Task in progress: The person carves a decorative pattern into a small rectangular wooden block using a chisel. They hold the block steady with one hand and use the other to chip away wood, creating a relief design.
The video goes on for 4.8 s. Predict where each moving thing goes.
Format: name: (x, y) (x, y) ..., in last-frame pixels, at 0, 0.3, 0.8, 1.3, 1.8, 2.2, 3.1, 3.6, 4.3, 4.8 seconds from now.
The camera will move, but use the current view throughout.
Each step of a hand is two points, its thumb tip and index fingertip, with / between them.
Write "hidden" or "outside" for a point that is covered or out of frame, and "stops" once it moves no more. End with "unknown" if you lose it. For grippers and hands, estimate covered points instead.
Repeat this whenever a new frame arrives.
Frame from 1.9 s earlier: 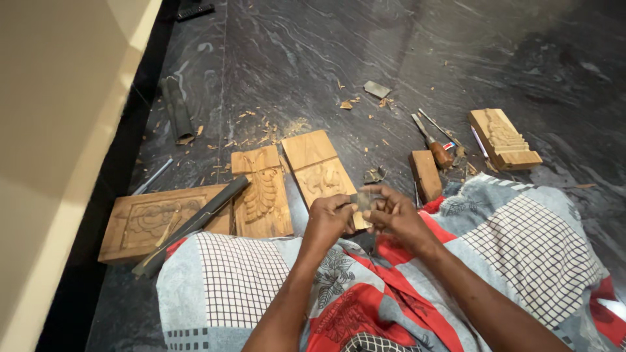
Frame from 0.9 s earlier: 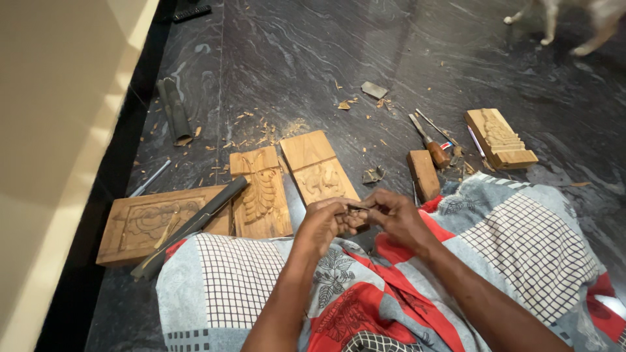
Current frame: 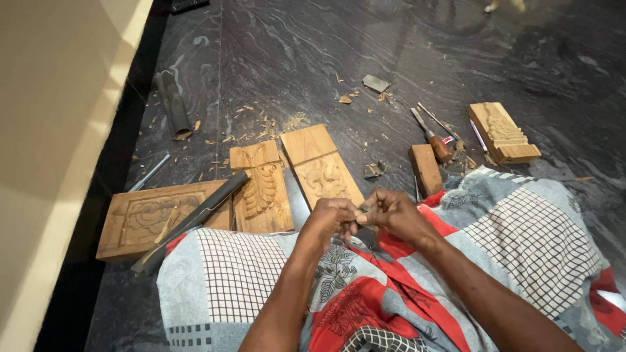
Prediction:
small folded piece of sandpaper: (362, 209) (364, 214) (357, 225) (371, 210) (352, 197) (359, 192) hidden hidden hidden hidden
left hand: (353, 212)/(358, 217) (364, 218)/(366, 217) (356, 221)/(356, 226) (347, 223)/(321, 185) (349, 235)/(330, 188) (356, 229)/(331, 193) (349, 226)/(328, 196) (349, 224)/(330, 197) (350, 232)/(335, 201) (351, 226)/(331, 198)
right hand: (360, 216)/(365, 211) (368, 207)/(374, 208) (360, 221)/(363, 224) (370, 206)/(375, 209) (352, 195)/(361, 195) stops

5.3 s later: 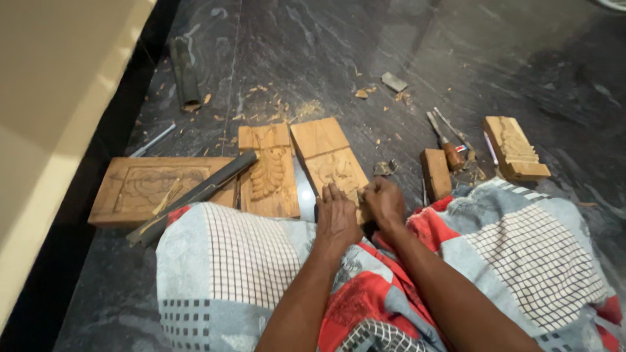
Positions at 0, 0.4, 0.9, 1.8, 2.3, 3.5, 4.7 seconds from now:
small folded piece of sandpaper: (361, 195) hidden hidden hidden hidden hidden (373, 187)
left hand: (358, 223)/(340, 192) (355, 223)/(339, 193) (355, 218)/(340, 192) (357, 219)/(343, 191) (356, 222)/(342, 192) (365, 224)/(349, 188) (371, 223)/(350, 192)
right hand: (364, 192)/(368, 195) (362, 193)/(367, 194) (368, 190)/(367, 190) (369, 184)/(369, 184) (366, 186)/(368, 188) (375, 184)/(376, 185) (373, 185)/(380, 185)

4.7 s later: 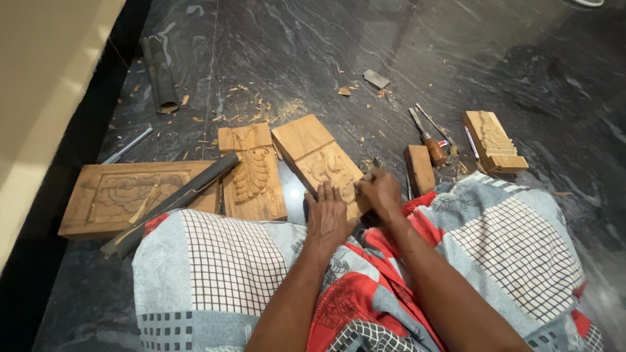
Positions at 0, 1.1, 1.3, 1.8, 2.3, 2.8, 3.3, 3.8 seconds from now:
small folded piece of sandpaper: (358, 185) (360, 181) (361, 180) (359, 179) (356, 184) (371, 180) (386, 175) (376, 178)
left hand: (357, 221)/(336, 190) (352, 221)/(339, 187) (357, 220)/(334, 187) (357, 220)/(335, 183) (352, 220)/(335, 182) (352, 221)/(339, 186) (356, 222)/(334, 183) (343, 227)/(338, 184)
right hand: (358, 182)/(365, 183) (357, 179)/(359, 180) (361, 179)/(367, 176) (359, 180)/(367, 181) (358, 183)/(359, 181) (356, 183)/(359, 183) (389, 173)/(391, 176) (374, 179)/(377, 186)

